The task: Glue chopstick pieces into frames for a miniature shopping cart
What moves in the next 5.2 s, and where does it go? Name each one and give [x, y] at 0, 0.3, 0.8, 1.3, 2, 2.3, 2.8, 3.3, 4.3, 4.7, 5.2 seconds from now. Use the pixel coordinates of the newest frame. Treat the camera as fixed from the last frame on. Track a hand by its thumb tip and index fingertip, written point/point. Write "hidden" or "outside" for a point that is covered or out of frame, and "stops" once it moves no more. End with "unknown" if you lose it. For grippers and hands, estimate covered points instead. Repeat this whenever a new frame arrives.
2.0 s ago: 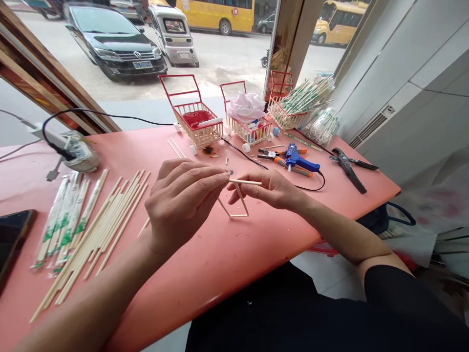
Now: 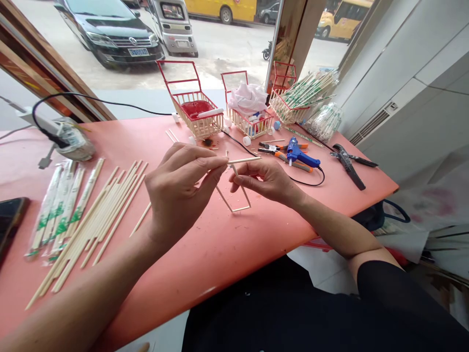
left hand: [222, 163]/[231, 166] [222, 163]/[233, 166] [219, 159]/[228, 161] [214, 163]/[219, 162] [224, 171]/[222, 175] [221, 172]/[220, 177] [224, 175]/[221, 181] [224, 177]/[222, 182] [216, 174]/[216, 182] [215, 176]/[216, 183] [216, 173]/[214, 178]
right hand: [227, 180]/[230, 187] [227, 179]/[230, 186] [226, 173]/[228, 177] [218, 164]/[228, 175] [226, 169]/[231, 180] [229, 172]/[234, 183] [232, 174]/[233, 182] [233, 175]/[232, 182] [231, 177]/[231, 183] stops

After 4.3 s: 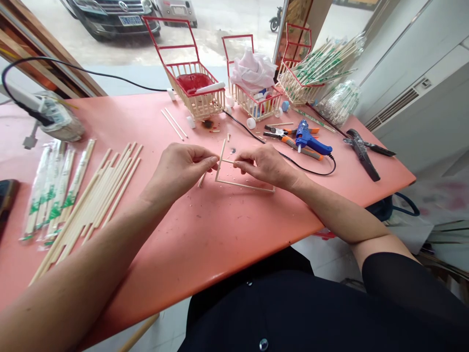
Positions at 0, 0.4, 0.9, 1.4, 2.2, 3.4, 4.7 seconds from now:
rectangular chopstick frame: [245, 173] [245, 174] [244, 175] [244, 176] [244, 176] [245, 183] [245, 178]
left hand: [218, 159]/[218, 169] [217, 162]/[218, 169] [217, 159]/[216, 164] [222, 159]/[218, 162] [221, 159]/[219, 164] [194, 169]/[190, 173] [221, 173]/[212, 180]
right hand: [235, 164]/[234, 170] [234, 164]/[234, 170] [232, 165]/[232, 171] [230, 166]/[230, 172] [232, 166]/[231, 172] [230, 175]/[231, 179] [231, 167]/[232, 171]

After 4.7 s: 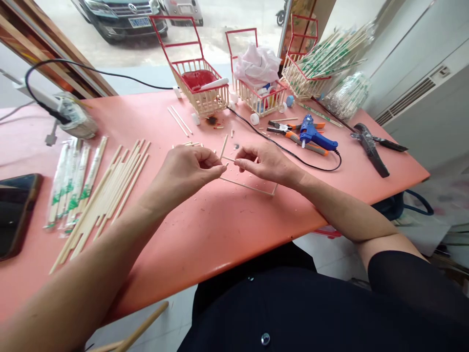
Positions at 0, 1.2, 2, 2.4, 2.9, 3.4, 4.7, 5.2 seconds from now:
short chopstick piece: hidden hidden [232, 162] [232, 163] [232, 162] [232, 162] [231, 163] [255, 178]
left hand: [224, 168]/[216, 175] [227, 162]/[227, 170] [236, 175]/[229, 166] [234, 169]/[230, 163] [230, 157]/[230, 164] [232, 160]/[232, 165] stops
right hand: [234, 163]/[236, 167] [232, 160]/[236, 165] [238, 155]/[241, 159] [238, 155]/[242, 159] [237, 155]/[242, 159] [234, 155]/[239, 159] [233, 152]/[234, 161] [232, 154]/[235, 161]

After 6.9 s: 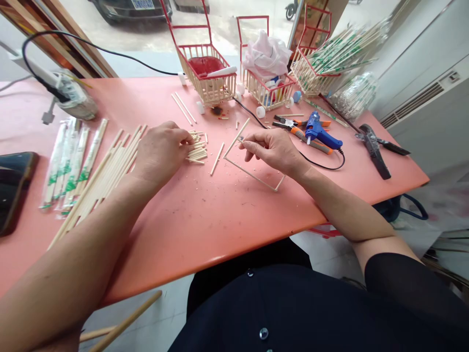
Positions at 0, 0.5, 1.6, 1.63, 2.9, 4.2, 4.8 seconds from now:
short chopstick piece: hidden hidden [237, 147] [237, 147] [238, 148] [237, 153] [232, 160]
short chopstick piece: [196, 161] [194, 174] hidden hidden hidden hidden hidden
left hand: [191, 145]/[191, 151] [192, 146]/[191, 152] [228, 153]/[231, 159] [229, 153]/[231, 159] [241, 156]/[234, 158] [231, 143]/[232, 152] [232, 145]/[231, 155]
right hand: [240, 143]/[241, 153] [240, 142]/[240, 152] [236, 139]/[241, 149] [236, 139]/[241, 149] [239, 140]/[244, 150] [236, 142]/[242, 153] [229, 148]/[237, 159]

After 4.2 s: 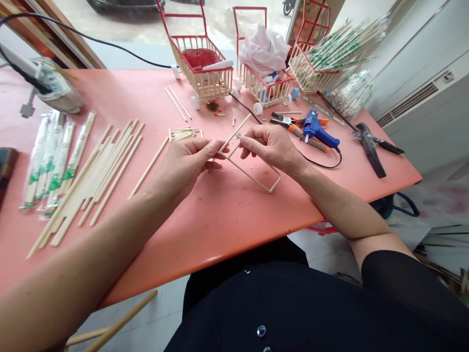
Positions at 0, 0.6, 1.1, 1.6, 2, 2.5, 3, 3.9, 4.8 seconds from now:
rectangular chopstick frame: [251, 161] [250, 167] [250, 168] [250, 169] [250, 169] [251, 167] [251, 168] [251, 168] [249, 171]
short chopstick piece: [234, 151] [229, 158] [228, 159] [230, 161] [230, 161] [229, 159] [230, 159] [231, 159] [231, 170]
left hand: [228, 140]/[229, 149] [228, 142]/[227, 153] [230, 146]/[229, 153] [231, 149]/[231, 152] [230, 148]/[230, 153] [230, 164]/[229, 152] [234, 171]/[231, 156] [238, 172]/[230, 158] [232, 152]/[229, 159]
right hand: [233, 139]/[239, 150] [226, 146]/[234, 157] [223, 145]/[234, 157] [224, 149]/[232, 158] [226, 148]/[233, 159] [230, 147]/[234, 157] [231, 149]/[234, 157] stops

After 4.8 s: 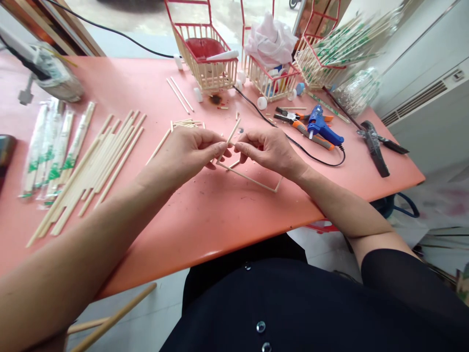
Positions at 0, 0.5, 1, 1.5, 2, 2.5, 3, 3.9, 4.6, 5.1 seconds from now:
rectangular chopstick frame: [252, 166] [251, 168] [228, 126] [230, 127] [233, 127] [237, 126] [236, 130] stops
left hand: [236, 146]/[232, 153] [232, 148]/[230, 157] [195, 112]/[199, 117] [195, 116]/[199, 123] [201, 116]/[202, 125] [209, 111]/[210, 128] [210, 118]/[212, 134] stops
right hand: [232, 145]/[236, 155] [229, 149]/[235, 159] [270, 90]/[258, 117] [258, 102]/[259, 124] [264, 100]/[262, 123] [265, 102]/[267, 124] [264, 104]/[266, 127] stops

